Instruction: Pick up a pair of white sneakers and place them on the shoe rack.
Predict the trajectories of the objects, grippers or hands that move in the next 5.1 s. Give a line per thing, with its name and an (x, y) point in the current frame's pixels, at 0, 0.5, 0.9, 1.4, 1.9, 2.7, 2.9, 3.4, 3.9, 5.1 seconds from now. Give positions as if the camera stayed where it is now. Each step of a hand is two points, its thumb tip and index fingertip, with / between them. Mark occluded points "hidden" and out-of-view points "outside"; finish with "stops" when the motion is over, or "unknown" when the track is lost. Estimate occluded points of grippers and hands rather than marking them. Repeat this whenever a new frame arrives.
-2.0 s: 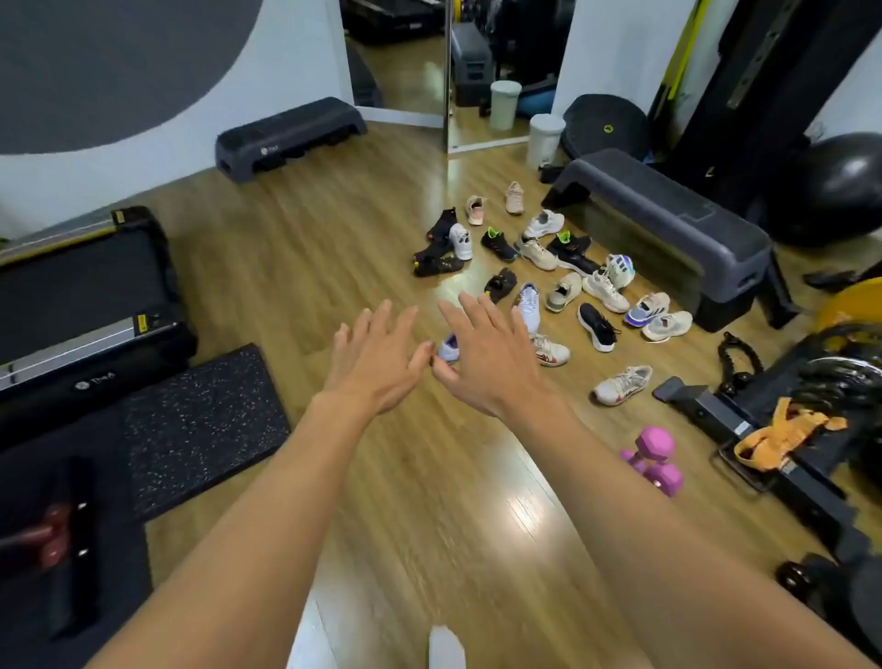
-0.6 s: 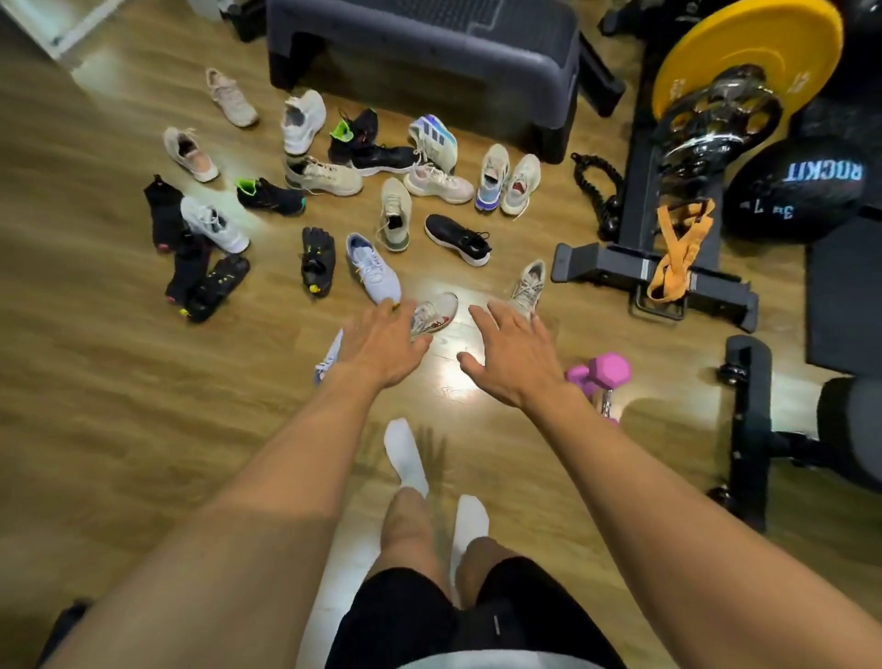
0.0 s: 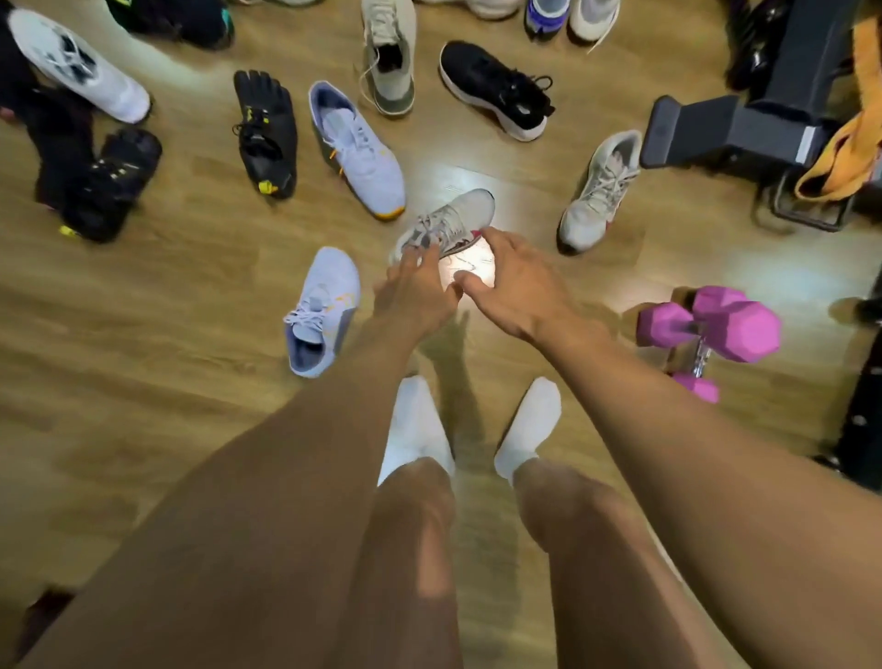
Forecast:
white sneaker with red logo: (444, 228) (449, 228) (449, 226) (489, 194) (537, 275) (531, 282) (529, 278) (534, 250) (537, 243) (559, 247)
white sneaker with red logo: (601, 190) (601, 190) (601, 190) (601, 190) (601, 190) (599, 197) (579, 181) (517, 140) (493, 220) (510, 229)
left hand: (455, 276)/(435, 242) (435, 237)/(425, 206) (434, 217)/(429, 211) (473, 191)/(480, 186) (562, 236)/(544, 235) (603, 184)/(606, 180) (577, 172)/(577, 159) (500, 144)/(512, 147) (491, 226)/(492, 222) (503, 248)/(492, 241)
right hand: (462, 271)/(483, 226) (435, 236)/(461, 228) (445, 225)/(470, 208) (497, 204)/(511, 171) (549, 271)/(553, 251) (550, 283)/(557, 246) (551, 283)/(555, 249) (554, 248)/(548, 240) (555, 244)/(549, 243) (584, 246)/(582, 237)

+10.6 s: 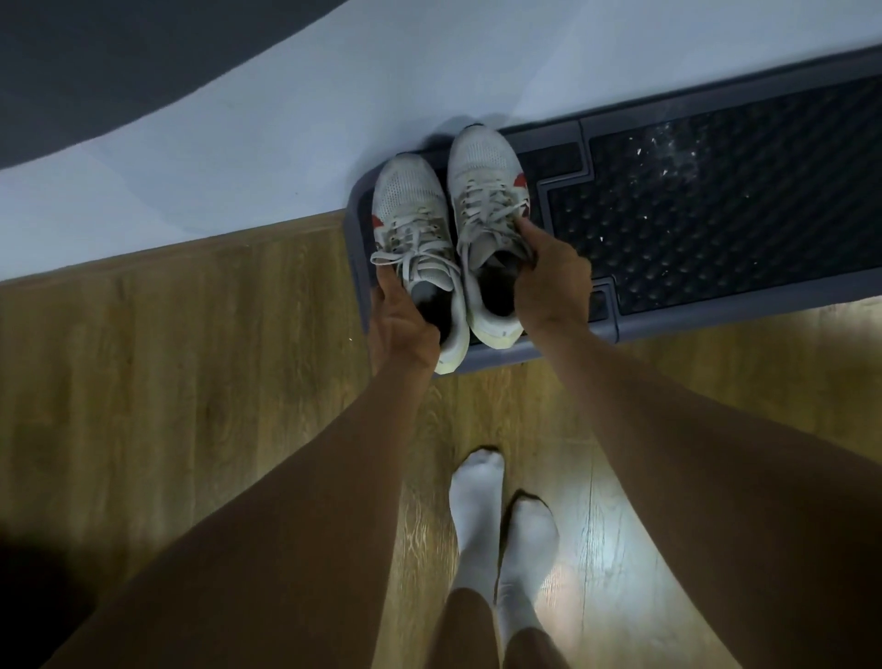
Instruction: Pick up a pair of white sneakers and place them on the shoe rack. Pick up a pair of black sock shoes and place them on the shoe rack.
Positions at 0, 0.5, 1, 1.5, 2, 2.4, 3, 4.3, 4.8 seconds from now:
white sneaker with red logo: (491, 232) (483, 231) (468, 176) stops
white sneaker with red logo: (418, 259) (415, 252) (407, 217) stops
left hand: (423, 317)/(384, 256) (452, 316)/(405, 262) unknown
right hand: (536, 264)/(521, 212) (541, 290)/(553, 221) unknown

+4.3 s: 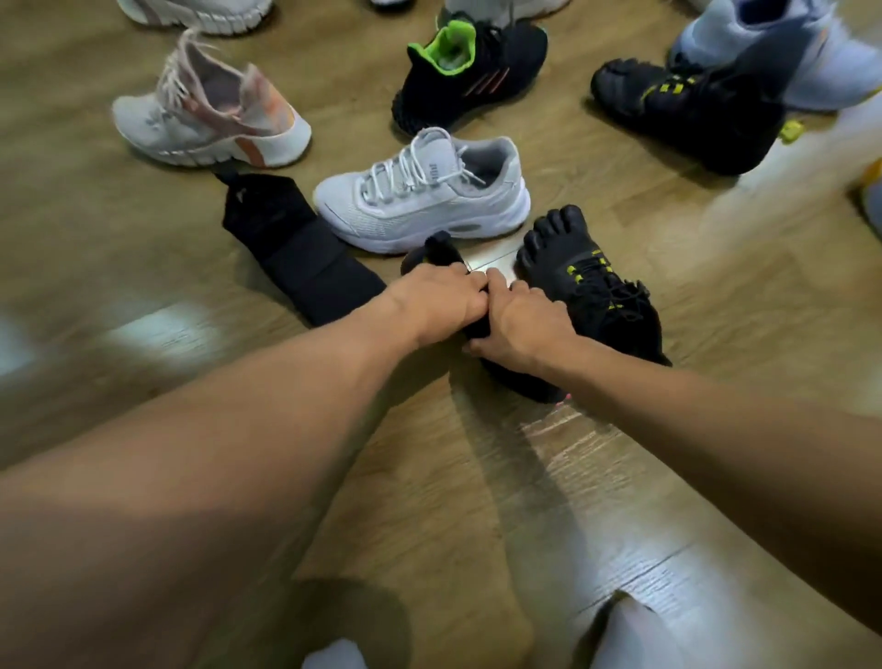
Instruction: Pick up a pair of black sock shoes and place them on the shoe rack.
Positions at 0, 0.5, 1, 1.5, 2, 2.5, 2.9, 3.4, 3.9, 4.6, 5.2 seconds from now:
black sock shoe with pink sole: (482, 326) (331, 306) (83, 334) (164, 361) (130, 370) (131, 395) (110, 358) (29, 545) hidden hidden hidden
black sock shoe with pink sole: (296, 248) (296, 248) (296, 248) (320, 284) (294, 313) (245, 299) (233, 296) (210, 455) hidden hidden hidden
left hand: (467, 318)/(483, 292) (335, 261)/(342, 278) (67, 308)/(67, 328) (164, 373)/(163, 373) (115, 349)/(110, 366) (184, 372)/(157, 422) (138, 354)/(145, 358) (29, 457)/(30, 481) unknown
right hand: (464, 345)/(491, 286) (338, 233)/(324, 229) (264, 254)/(200, 230) (251, 255)/(242, 252) (294, 261)/(300, 253) (249, 356)/(261, 313) (208, 325)/(215, 314) (83, 445)/(109, 431) unknown

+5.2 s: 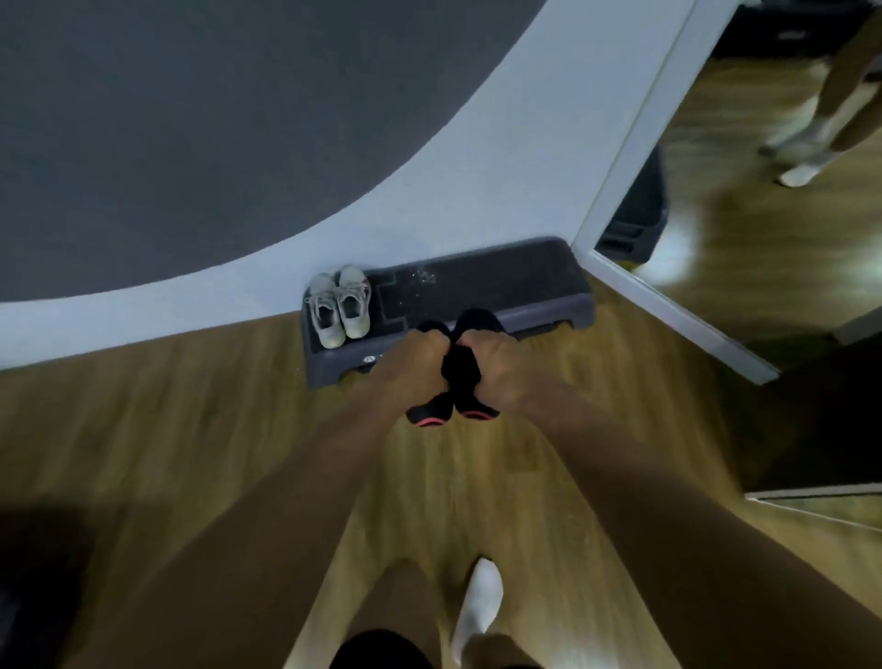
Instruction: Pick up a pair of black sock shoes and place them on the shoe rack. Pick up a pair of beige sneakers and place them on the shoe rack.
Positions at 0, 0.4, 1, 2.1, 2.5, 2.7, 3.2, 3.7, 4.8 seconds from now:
black sock shoe with pink sole: (430, 379) (394, 292) (390, 286) (394, 251) hidden hidden hidden hidden hidden
black sock shoe with pink sole: (475, 364) (427, 282) (413, 277) (417, 256) hidden hidden hidden hidden hidden
left hand: (443, 374)/(438, 370) (400, 308)/(402, 302) (405, 307)/(405, 298) (421, 261)/(409, 264) (525, 127)/(521, 115) (602, 108)/(608, 95) outside outside outside
right hand: (469, 376)/(459, 352) (420, 301)/(418, 288) (418, 294)/(417, 289) (435, 266)/(439, 255) (518, 147)/(545, 118) (598, 115)/(635, 95) outside outside outside

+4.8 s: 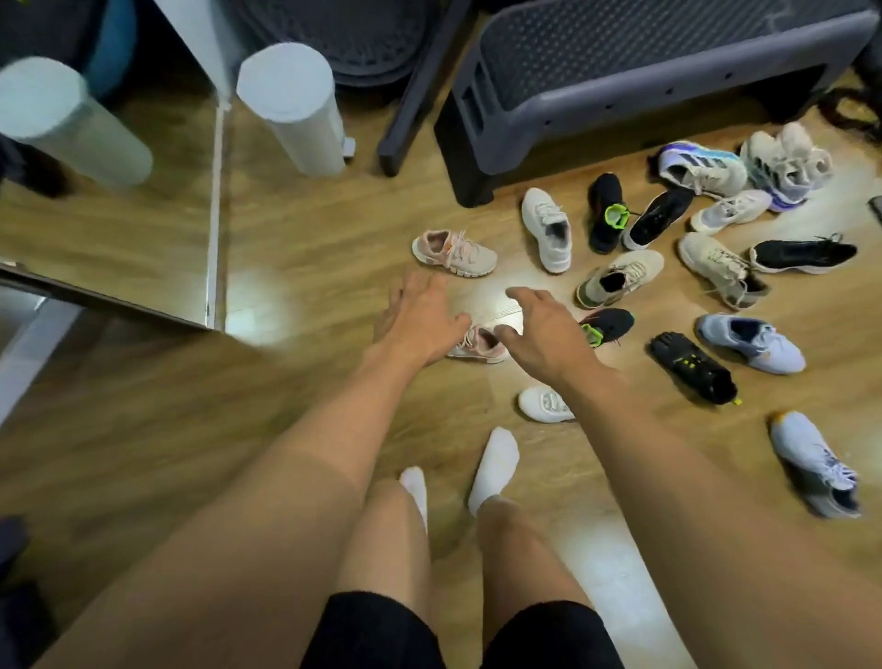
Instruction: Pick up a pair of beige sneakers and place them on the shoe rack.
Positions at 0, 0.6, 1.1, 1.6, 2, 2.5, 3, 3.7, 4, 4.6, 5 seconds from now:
beige sneaker with orange accents: (474, 343) (474, 343) (466, 342) (424, 307) (395, 290) (405, 286) (406, 283) (400, 285) (402, 275) (413, 308) (412, 307)
beige sneaker with orange accents: (455, 252) (455, 252) (455, 252) (455, 252) (455, 252) (456, 251) (454, 254) (450, 283) (447, 292) stops
left hand: (463, 314)/(445, 276) (472, 341)/(460, 315) (485, 341)/(464, 317) (417, 298)/(417, 289) (393, 288)/(384, 264) (398, 287)/(392, 262) (387, 281)/(393, 266) (381, 279)/(387, 261) (386, 274)/(388, 266) (411, 308)/(406, 290) (427, 326)/(423, 314)
right hand: (499, 326)/(511, 289) (476, 336)/(475, 314) (485, 335)/(477, 331) (440, 295)/(431, 295) (414, 286)/(406, 283) (412, 254)/(427, 242) (452, 256)/(452, 256) (444, 292)/(453, 296) (441, 299)/(457, 308) (425, 312)/(429, 306) (435, 316)/(439, 309)

